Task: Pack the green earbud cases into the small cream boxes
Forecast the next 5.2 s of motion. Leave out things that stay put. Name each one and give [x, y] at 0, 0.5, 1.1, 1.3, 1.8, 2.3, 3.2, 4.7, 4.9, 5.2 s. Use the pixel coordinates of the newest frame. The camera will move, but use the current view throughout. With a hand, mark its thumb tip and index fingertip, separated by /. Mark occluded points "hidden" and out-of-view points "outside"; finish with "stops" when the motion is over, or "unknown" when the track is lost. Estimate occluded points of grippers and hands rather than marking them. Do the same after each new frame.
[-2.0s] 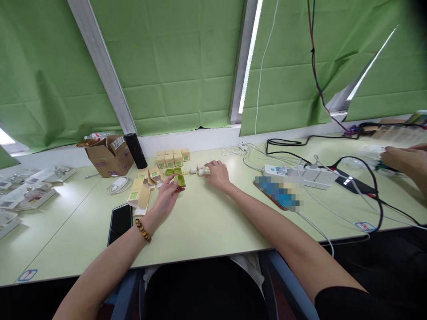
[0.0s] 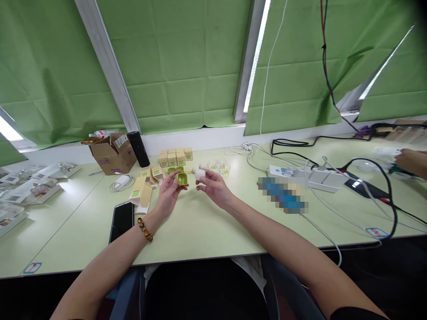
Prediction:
white rounded insert: [200, 175] [193, 180] [193, 183] [192, 183] [191, 184] [186, 180] [191, 187] stops
left hand: [177, 179]/[179, 172] [183, 182]/[183, 174] [188, 185]/[187, 176] [189, 186]/[187, 177] [192, 191]/[189, 175] [186, 183]/[188, 178] [190, 187]/[194, 186] [190, 188]/[193, 179] [188, 188]/[193, 178] [185, 185]/[191, 177]
right hand: [201, 179]/[199, 173] [193, 184]/[192, 179] [190, 186]/[189, 184] [190, 186]/[189, 185] [189, 185]/[189, 187] [191, 188]/[192, 179] stops

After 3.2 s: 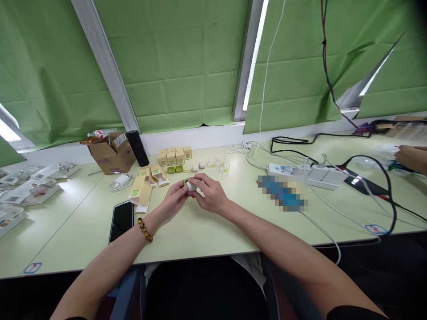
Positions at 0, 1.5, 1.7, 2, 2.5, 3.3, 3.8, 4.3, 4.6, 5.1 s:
white rounded insert: [191, 186] [189, 185] [189, 185] [189, 184] [185, 179] [180, 176] [179, 176] hidden hidden hidden
clear lid with yellow sticker: [224, 168] [224, 168] [224, 168] [224, 168] [224, 168] [222, 168] [203, 175] [199, 182] [199, 182] [199, 178]
left hand: [189, 186]/[194, 185] [189, 187]/[193, 178] [188, 187]/[192, 177] [184, 184]/[190, 176] [181, 181]/[184, 174] [175, 176]/[179, 175] [175, 177]/[178, 174] [190, 190]/[181, 173] [192, 192]/[184, 175] [184, 184]/[176, 171]
right hand: [193, 189]/[188, 181] [193, 189]/[187, 177] [193, 189]/[189, 180] [193, 189]/[189, 179] [203, 176]/[200, 173] [227, 176]/[226, 172] [201, 173]/[206, 178] [204, 182]/[203, 186] [201, 186]/[204, 184] [201, 181]/[203, 176]

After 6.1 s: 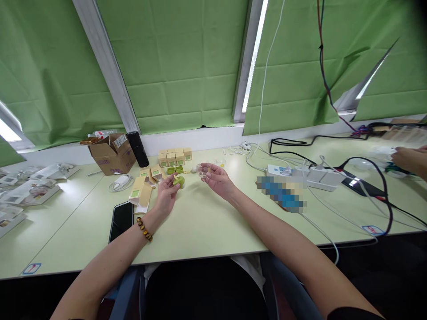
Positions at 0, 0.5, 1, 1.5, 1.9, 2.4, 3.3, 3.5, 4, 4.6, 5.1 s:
green earbud case: [179, 181] [179, 180] [181, 179] [182, 178] [182, 178] [183, 180] [191, 177] [191, 178] [191, 182] [191, 181] [193, 176]
white rounded insert: hidden hidden hidden [186, 179] [186, 179] [189, 181] hidden hidden hidden hidden [195, 180]
clear lid with yellow sticker: [202, 173] [199, 178] [197, 178] [192, 181] [191, 181] [191, 182] [195, 179] [195, 179] [195, 184] [193, 184] [195, 181]
left hand: [181, 185]/[176, 175] [183, 188]/[178, 174] [184, 187]/[176, 176] [183, 186]/[175, 175] [184, 186]/[175, 176] [186, 188]/[177, 177] [186, 186]/[184, 177] [187, 186]/[186, 179] [190, 188]/[187, 181] [189, 185]/[187, 179] [185, 185]/[184, 175]
right hand: [206, 174]/[203, 165] [200, 183]/[198, 169] [195, 185]/[196, 172] [188, 192]/[193, 178] [187, 191]/[193, 178] [187, 192]/[193, 179] [190, 185]/[198, 174] [189, 187]/[199, 175] [187, 190]/[196, 179] [187, 192]/[193, 176] [199, 178]/[195, 174]

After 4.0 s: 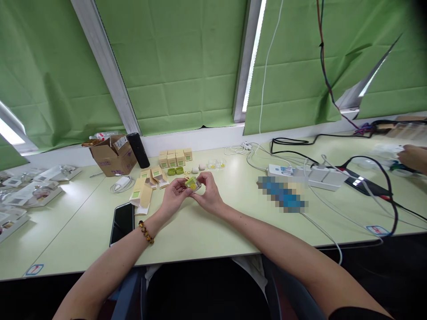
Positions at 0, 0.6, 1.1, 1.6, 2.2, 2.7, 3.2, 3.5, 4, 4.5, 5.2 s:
green earbud case: [191, 183] [191, 182] [193, 177] [198, 176] [203, 174] [204, 181] [202, 184] stops
clear lid with yellow sticker: [195, 185] [194, 185] [196, 181] [200, 180] [203, 170] hidden hidden hidden hidden hidden hidden
small cream box: [142, 195] [142, 195] [142, 195] [142, 195] [142, 195] [142, 195] [150, 191] [178, 178] [191, 173] [183, 171] [191, 176]
left hand: [191, 189]/[187, 182] [190, 186]/[188, 180] [185, 186]/[185, 176] [186, 187]/[187, 180] [185, 191]/[188, 187] [150, 185]/[141, 176] [150, 185]/[147, 173] [175, 176]/[171, 161] [182, 176]/[172, 165] [182, 177]/[180, 167] [185, 180]/[181, 170]
right hand: [188, 191]/[197, 180] [188, 192]/[194, 177] [199, 179]/[196, 175] [205, 178]/[199, 171] [202, 178]/[207, 171] [201, 187]/[205, 173] [210, 166]/[212, 161] [199, 177]/[198, 170] [192, 185]/[196, 171] [198, 179]/[198, 172] [201, 176]/[199, 170]

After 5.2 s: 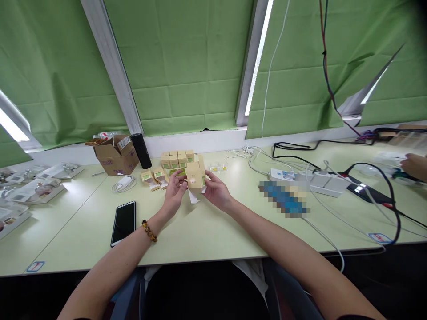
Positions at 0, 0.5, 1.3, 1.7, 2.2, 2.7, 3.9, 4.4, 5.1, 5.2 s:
left hand: [187, 182]/[183, 172] [189, 189]/[186, 180] [191, 187]/[180, 175] [184, 178]/[180, 177] [191, 187]/[189, 177] [192, 186]/[192, 180] [189, 185]/[186, 177] [187, 185]/[184, 180] stops
right hand: [204, 178]/[201, 172] [199, 191]/[195, 183] [197, 189]/[201, 172] [199, 185]/[193, 177] [196, 186]/[195, 173] [194, 186]/[195, 178] [197, 184]/[193, 173] [194, 187]/[192, 177] stops

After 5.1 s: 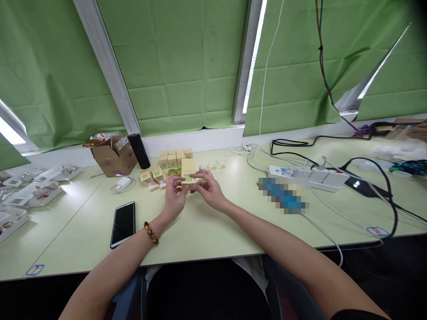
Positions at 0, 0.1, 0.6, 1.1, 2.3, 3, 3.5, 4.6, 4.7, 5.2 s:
green earbud case: hidden hidden hidden hidden [201, 183] [200, 184] [200, 171] [194, 183] [194, 184] [193, 189]
small cream box: [189, 172] [189, 172] [190, 169] [184, 178] [184, 186] [186, 188] [192, 191] [194, 194] stops
left hand: [188, 184]/[183, 181] [188, 184]/[183, 180] [189, 187]/[179, 172] [185, 187]/[178, 175] [183, 187]/[176, 175] [182, 185]/[183, 175] [187, 188]/[190, 177] stops
right hand: [193, 185]/[190, 177] [193, 185]/[190, 177] [196, 187]/[190, 175] [202, 188]/[191, 174] [206, 188]/[201, 175] [203, 188]/[200, 179] [202, 172]/[204, 169] [199, 188]/[193, 181] [199, 189]/[193, 182] [197, 185]/[194, 188]

